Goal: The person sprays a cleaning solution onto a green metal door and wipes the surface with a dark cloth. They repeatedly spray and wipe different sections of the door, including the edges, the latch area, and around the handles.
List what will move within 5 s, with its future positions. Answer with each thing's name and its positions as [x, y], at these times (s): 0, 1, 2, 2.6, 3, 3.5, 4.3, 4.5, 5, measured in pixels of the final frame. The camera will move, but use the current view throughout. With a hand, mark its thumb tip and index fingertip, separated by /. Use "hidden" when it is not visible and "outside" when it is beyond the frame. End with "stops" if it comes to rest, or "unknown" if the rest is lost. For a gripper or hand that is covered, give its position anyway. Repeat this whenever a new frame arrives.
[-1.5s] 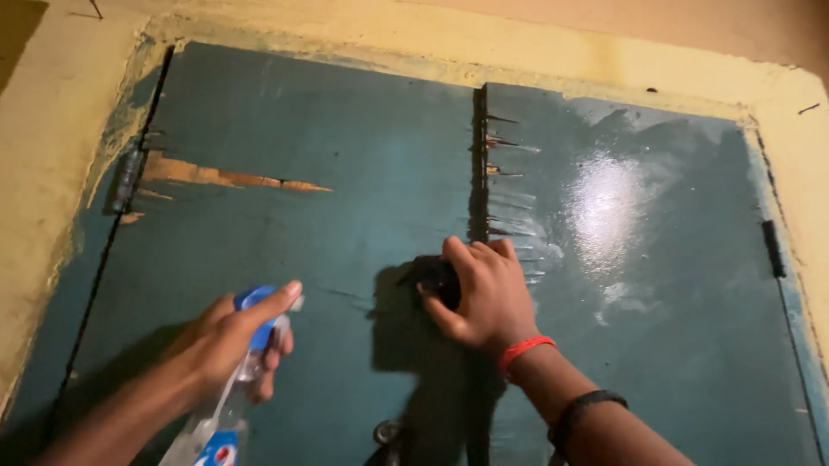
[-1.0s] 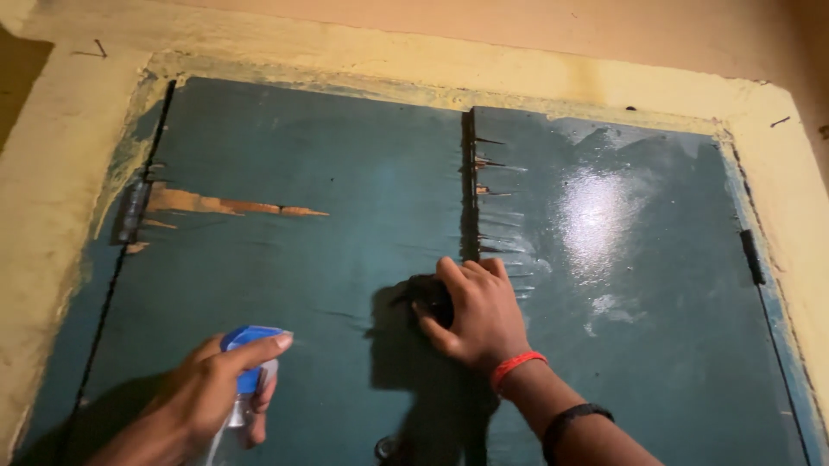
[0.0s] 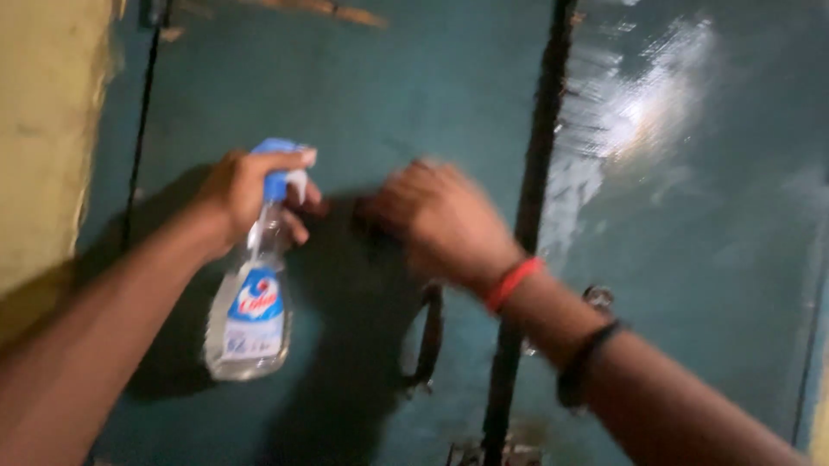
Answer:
clear spray bottle with blue trigger: [258, 272] [258, 264] outside outside outside outside outside outside outside
dark cloth: [380, 217] [314, 444] outside outside outside outside outside outside outside
left hand: [306, 154]/[310, 193] [304, 147]/[312, 182] [239, 408]/[229, 415] outside outside outside outside outside outside
right hand: [413, 224]/[378, 213] outside/[314, 418] outside/[339, 449] outside outside outside outside outside outside

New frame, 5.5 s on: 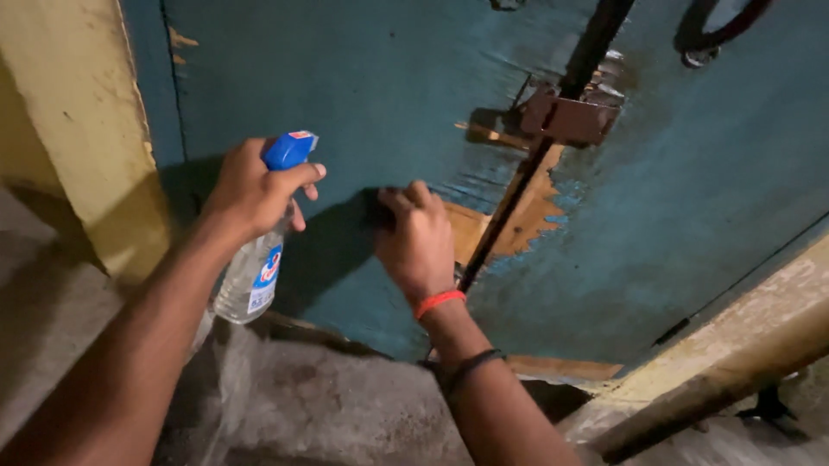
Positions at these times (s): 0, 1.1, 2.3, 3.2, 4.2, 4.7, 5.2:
clear spray bottle with blue trigger: [263, 242] [265, 242] [291, 257] [328, 184] [348, 185] [362, 189] [385, 230]
dark cloth: [382, 211] [378, 226] [399, 227] [382, 153] [396, 149] [401, 158] [369, 191]
left hand: [319, 166]/[313, 171] [320, 167]/[310, 184] [345, 186]/[337, 195] [375, 176]/[356, 153] [372, 155]/[364, 149] [365, 169]/[359, 175] [378, 252]/[396, 191]
right hand: [388, 214]/[382, 177] [378, 243]/[376, 218] [402, 243]/[393, 208] [398, 179]/[396, 152] [365, 172]/[376, 155] [359, 167]/[380, 174] [423, 157]/[432, 171]

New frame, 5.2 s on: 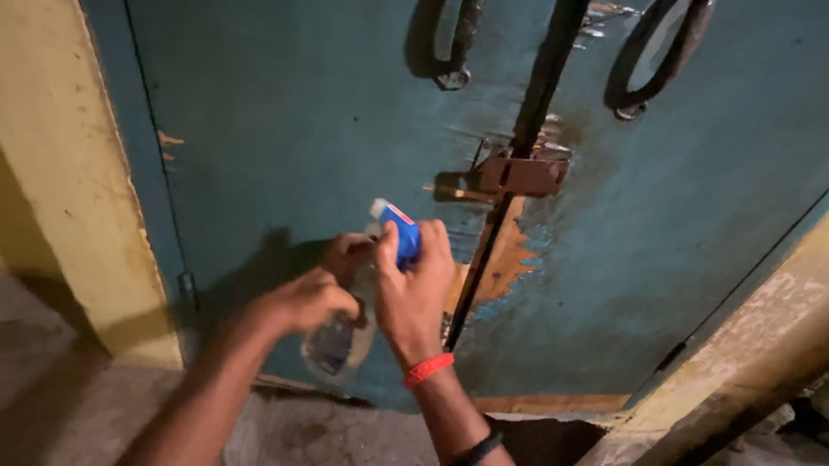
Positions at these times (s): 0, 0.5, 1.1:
clear spray bottle with blue trigger: [360, 298] [428, 306] [382, 378]
dark cloth: [347, 256] [389, 266] [244, 185]
left hand: [360, 315]/[373, 254] [358, 287]/[408, 258] [243, 205]/[240, 152]
right hand: [389, 227]/[400, 237] [451, 253]/[452, 256] [368, 290]/[369, 295]

